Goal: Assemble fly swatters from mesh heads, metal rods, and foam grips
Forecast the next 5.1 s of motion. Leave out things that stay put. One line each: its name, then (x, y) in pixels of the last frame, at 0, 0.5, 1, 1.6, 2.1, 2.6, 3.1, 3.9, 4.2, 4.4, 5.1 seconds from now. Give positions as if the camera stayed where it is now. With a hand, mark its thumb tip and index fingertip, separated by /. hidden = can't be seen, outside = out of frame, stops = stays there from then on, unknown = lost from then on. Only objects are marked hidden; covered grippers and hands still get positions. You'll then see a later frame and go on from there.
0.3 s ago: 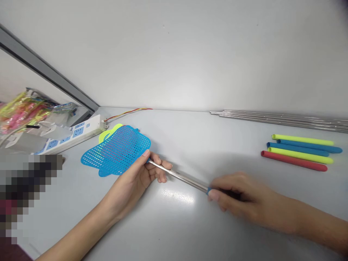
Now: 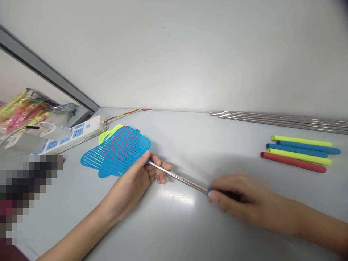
blue mesh swatter head: (118, 153) (105, 155) (106, 160) (118, 165) (119, 165) stops
metal rod with blue foam grip: (206, 191) (206, 193) (212, 197) (216, 199) stops
left hand: (150, 155)/(158, 165) (147, 154)/(158, 167) (151, 159)/(165, 175) (160, 165)/(172, 183) (162, 165)/(170, 185) (161, 164)/(170, 185) (162, 165)/(170, 184) stops
right hand: (211, 195)/(232, 209) (210, 197)/(230, 211) (209, 198)/(220, 216) (209, 199)/(217, 215) (208, 198)/(213, 212) (208, 198)/(216, 213) (210, 200)/(220, 215) (210, 198)/(223, 214) stops

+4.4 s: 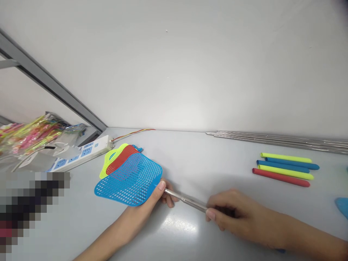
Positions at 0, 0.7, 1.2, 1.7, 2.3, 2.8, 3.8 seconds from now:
right hand: (209, 214)/(221, 231) (209, 214)/(223, 231) (209, 214)/(223, 230) (210, 214)/(224, 231) (210, 214)/(228, 229) (210, 216)/(229, 229) (211, 216)/(232, 227)

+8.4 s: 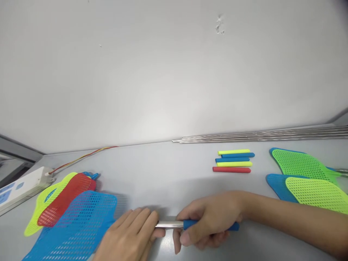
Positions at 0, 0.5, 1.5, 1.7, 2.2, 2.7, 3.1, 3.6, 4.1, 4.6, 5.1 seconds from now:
blue mesh swatter head: (76, 231) (86, 237) (88, 238) (90, 237) (92, 235) (94, 234) (95, 233) stops
left hand: (155, 228)/(157, 228) (160, 230)/(159, 240) (166, 231)/(161, 240) (166, 231)/(161, 239) (168, 230)/(162, 238) (167, 229)/(162, 238) (167, 230)/(160, 240) stops
right hand: (185, 252)/(182, 257) (184, 252)/(193, 248) (185, 249)/(194, 246) (186, 250)/(195, 246) (182, 248)/(196, 244) (183, 245)/(197, 242) (182, 244)/(199, 242) (183, 245)/(197, 242) stops

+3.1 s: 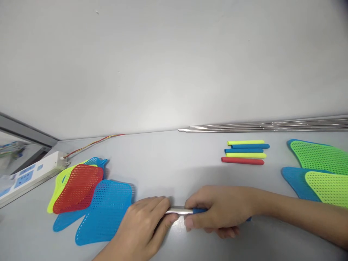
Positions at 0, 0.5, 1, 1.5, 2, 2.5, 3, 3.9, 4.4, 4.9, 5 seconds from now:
right hand: (189, 229)/(205, 228) (189, 229)/(204, 227) (190, 228)/(203, 227) (189, 227)/(200, 228) (190, 229)/(202, 229) (189, 227)/(200, 230) (187, 226)/(201, 228) (184, 224)/(203, 227) (185, 222)/(205, 225) (189, 226)/(206, 226) (190, 227)/(206, 227)

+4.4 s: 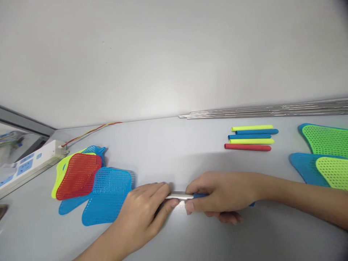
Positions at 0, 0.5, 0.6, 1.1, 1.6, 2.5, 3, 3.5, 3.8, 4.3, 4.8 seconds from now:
blue mesh swatter head: (108, 196) (109, 195) (109, 195) (111, 195) (111, 194) (112, 194) (111, 195) (111, 195) (112, 194) stops
right hand: (185, 208)/(205, 210) (189, 212)/(206, 211) (190, 212)/(206, 212) (190, 210)/(208, 211) (191, 211)/(209, 211) (192, 210)/(209, 211) (192, 210)/(208, 212) (192, 211)/(207, 213) (191, 211)/(208, 212) (192, 210)/(211, 211) (193, 209)/(210, 210)

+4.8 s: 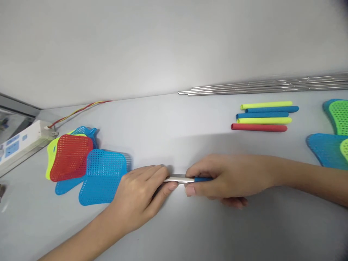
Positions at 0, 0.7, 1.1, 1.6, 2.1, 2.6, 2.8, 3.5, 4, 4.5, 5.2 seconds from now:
blue mesh swatter head: (103, 177) (106, 176) (107, 176) (108, 176) (109, 176) (109, 176) (108, 177) (98, 182) (94, 185) (93, 189) (94, 189)
metal rod with blue foam grip: (191, 180) (192, 180) (192, 179) (192, 180) (193, 180) (193, 180) (193, 182) (192, 182) (189, 180) (188, 188) (191, 187)
left hand: (173, 181)/(163, 190) (174, 182)/(165, 188) (172, 182)/(161, 191) (173, 183)/(162, 190) (174, 183)/(162, 190) (173, 181)/(163, 190) (175, 185)/(166, 188) (171, 184)/(166, 191) (169, 183)/(163, 190) (170, 188)/(168, 194) (175, 190)/(171, 190)
right hand: (193, 193)/(212, 193) (192, 192)/(211, 197) (193, 193)/(211, 198) (194, 192)/(211, 198) (194, 193)/(211, 198) (192, 191)/(210, 197) (189, 192)/(208, 200) (190, 192)/(200, 198) (195, 190)/(213, 200) (192, 199)/(209, 209) (190, 202)/(200, 211)

